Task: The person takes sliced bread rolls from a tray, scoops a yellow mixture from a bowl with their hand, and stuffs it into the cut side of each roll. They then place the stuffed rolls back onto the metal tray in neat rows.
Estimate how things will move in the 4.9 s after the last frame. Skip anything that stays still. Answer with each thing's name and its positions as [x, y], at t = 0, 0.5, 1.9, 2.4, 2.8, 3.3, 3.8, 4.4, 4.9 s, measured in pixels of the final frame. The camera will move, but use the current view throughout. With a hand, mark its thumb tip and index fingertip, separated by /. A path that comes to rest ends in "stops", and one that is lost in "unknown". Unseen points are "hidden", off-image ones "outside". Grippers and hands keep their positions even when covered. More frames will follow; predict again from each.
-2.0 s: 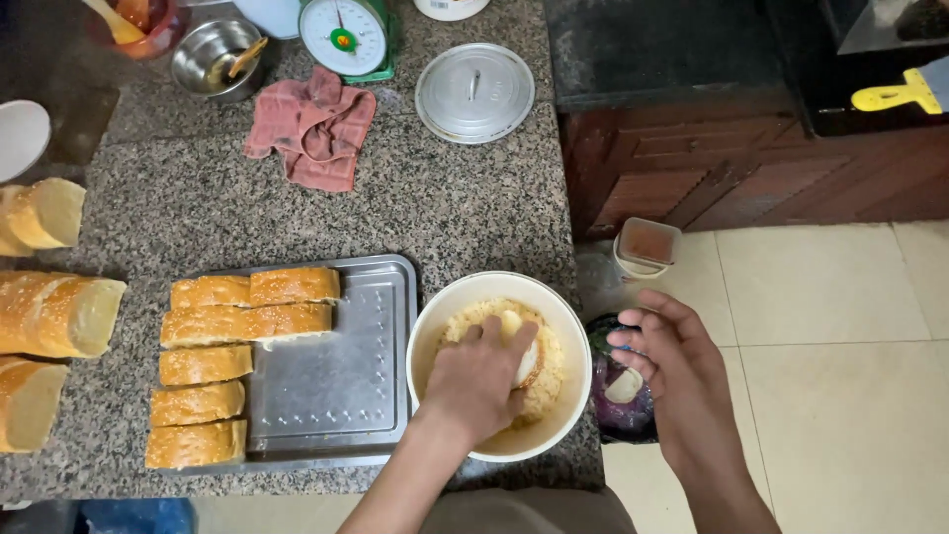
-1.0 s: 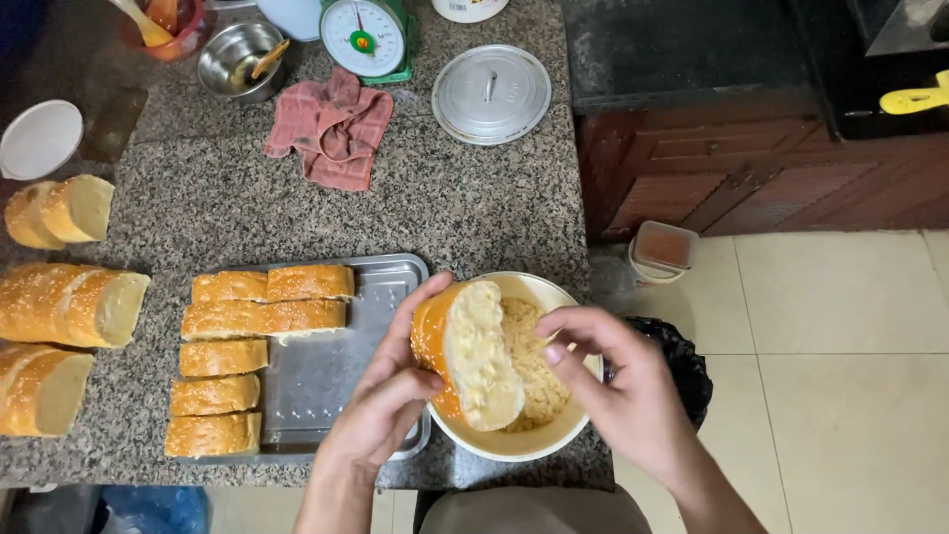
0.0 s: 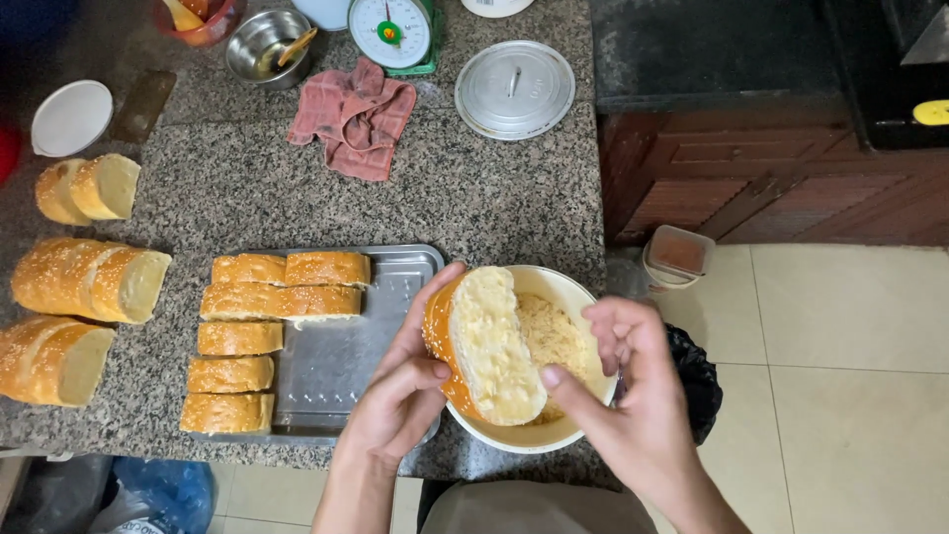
sesame bread slice: [483, 346] [486, 351] [541, 348] [547, 344] [553, 332] [560, 343] [557, 349] [485, 364] [479, 370]
left hand: [447, 380]/[459, 271] [444, 382]/[460, 271] [540, 411]/[557, 310] [549, 399]/[562, 317] [549, 399]/[564, 304] [553, 391]/[564, 307] [553, 395]/[566, 315] [443, 397]/[463, 280] [441, 399]/[465, 289]
right hand: [544, 377]/[578, 322] [580, 354]/[591, 285] [675, 292]/[662, 273] [698, 300]/[675, 289] [694, 302]/[674, 293] [684, 297]/[666, 291] [688, 304]/[678, 284] [564, 346]/[556, 309] [585, 336]/[572, 317]

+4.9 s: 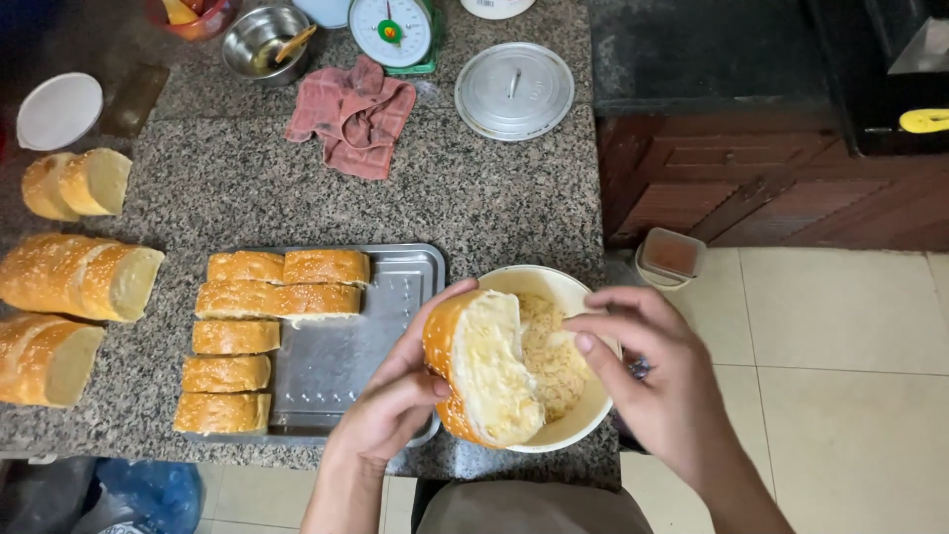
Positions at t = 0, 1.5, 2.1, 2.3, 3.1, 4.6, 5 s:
sesame bread slice: [483, 368] [368, 390] [276, 405] [269, 391] [318, 337] stops
left hand: [446, 397]/[469, 287] [332, 424]/[349, 317] [230, 448]/[227, 342] [246, 427]/[225, 360] [278, 370]/[269, 339] [103, 261]/[81, 296] [52, 284]/[54, 267]
right hand: [589, 333]/[576, 315] [425, 406]/[452, 379] [327, 389]/[344, 331] [355, 361]/[358, 341] [350, 333]/[361, 339] [412, 317]/[411, 320] [356, 324]/[366, 312]

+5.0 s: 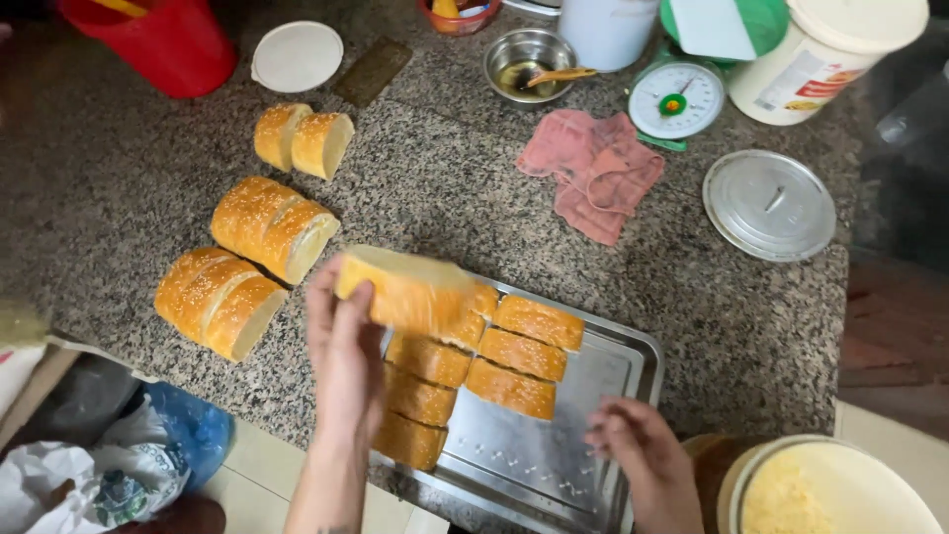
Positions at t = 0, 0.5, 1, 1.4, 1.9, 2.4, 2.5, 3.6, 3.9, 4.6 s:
sesame bread slice: [403, 291] [709, 485] [842, 533] [813, 527] [823, 526] outside outside outside outside outside
left hand: [372, 291]/[356, 263] outside/[701, 409] outside/[893, 513] outside/[861, 519] outside/[863, 513] outside/[851, 456] outside/[845, 458] outside outside outside
right hand: [610, 424]/[602, 404] outside/[763, 463] outside outside outside outside outside outside outside outside

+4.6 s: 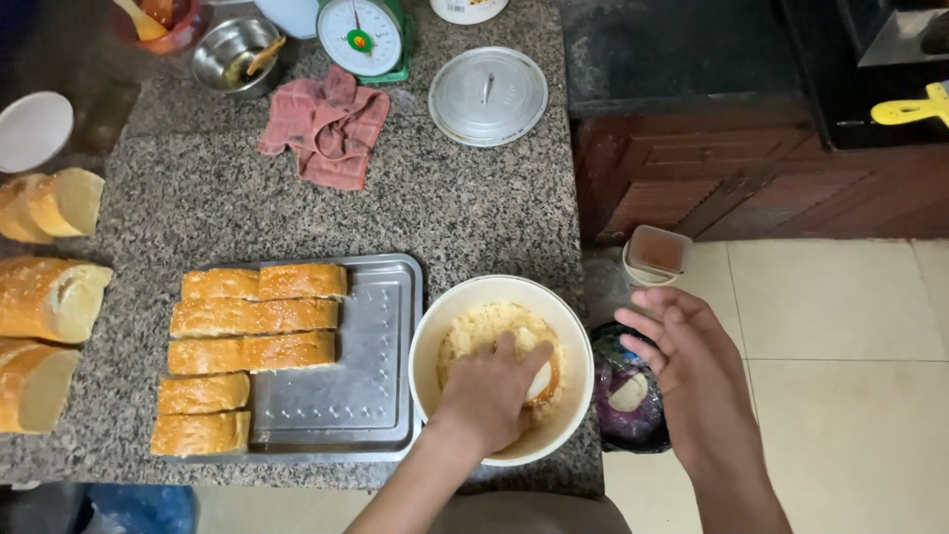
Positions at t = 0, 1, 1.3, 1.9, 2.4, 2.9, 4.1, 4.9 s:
sesame bread slice: [534, 369] [520, 365] [462, 367] [471, 387] [461, 413] [437, 400] [426, 424] [272, 425]
left hand: [527, 413]/[545, 341] [520, 421]/[532, 324] [424, 417]/[437, 293] [440, 433]/[459, 319] [429, 449]/[454, 334] [398, 439]/[416, 327] [391, 461]/[407, 347] [251, 475]/[224, 396]
right hand: [673, 314]/[650, 298] [654, 310]/[634, 300] [549, 358]/[540, 310] [561, 346]/[559, 338] [511, 359]/[505, 344] [508, 407]/[494, 375] [463, 427]/[491, 334] [390, 437]/[387, 422]

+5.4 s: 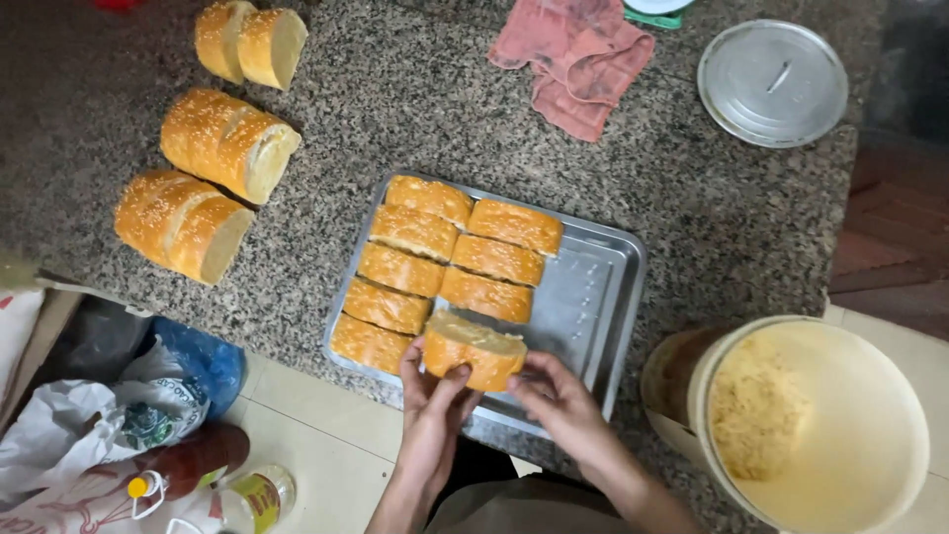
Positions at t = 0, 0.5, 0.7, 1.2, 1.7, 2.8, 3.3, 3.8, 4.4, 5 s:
sesame bread slice: [473, 352] [476, 338] [474, 337] [479, 328] stops
sesame bread slice: [212, 239] [212, 239] [212, 239] [212, 239] [212, 239] [212, 239] [213, 218] [383, 256] [822, 387] [781, 376]
left hand: [464, 370]/[433, 340] [448, 364]/[431, 329] [449, 365]/[427, 329] [535, 404]/[538, 380] [622, 445]/[627, 434] [176, 278]/[197, 311] [206, 211]/[183, 248] [324, 258]/[309, 187] outside/[872, 284] [786, 430]/[824, 355]
right hand: [512, 383]/[511, 364] [509, 360]/[511, 347] [506, 359]/[509, 348] [689, 430]/[660, 399] outside unknown

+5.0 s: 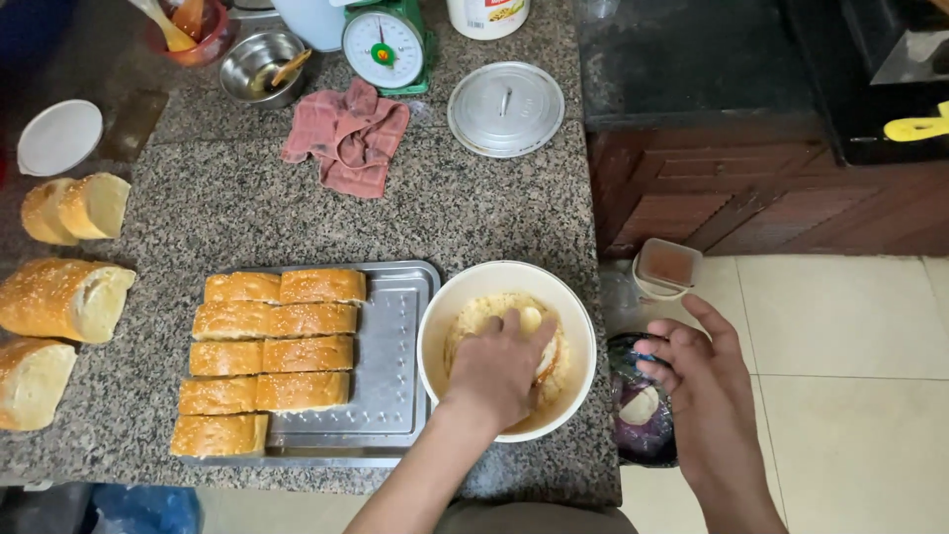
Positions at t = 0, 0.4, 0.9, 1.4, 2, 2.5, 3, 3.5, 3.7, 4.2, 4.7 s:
sesame bread slice: [537, 346] [538, 345] [545, 354] [473, 350] [466, 365] [471, 373] [463, 373] [464, 377] [470, 381] [476, 381] [481, 342]
left hand: [536, 391]/[552, 316] [532, 393]/[552, 319] [554, 395]/[550, 343] [440, 385]/[448, 278] [435, 398]/[450, 295] [438, 408]/[456, 301] [426, 408]/[443, 299] [430, 415]/[448, 306] [441, 418]/[457, 309] [442, 415]/[457, 307] [460, 393]/[423, 286]
right hand: [681, 336]/[685, 302] [672, 326]/[663, 301] [653, 306]/[636, 295] [533, 345]/[522, 307] [540, 346]/[528, 324] [569, 315]/[570, 309] [530, 358]/[520, 346] [505, 368]/[504, 359] [487, 367]/[512, 351] [529, 347]/[545, 307] [503, 428]/[536, 334]

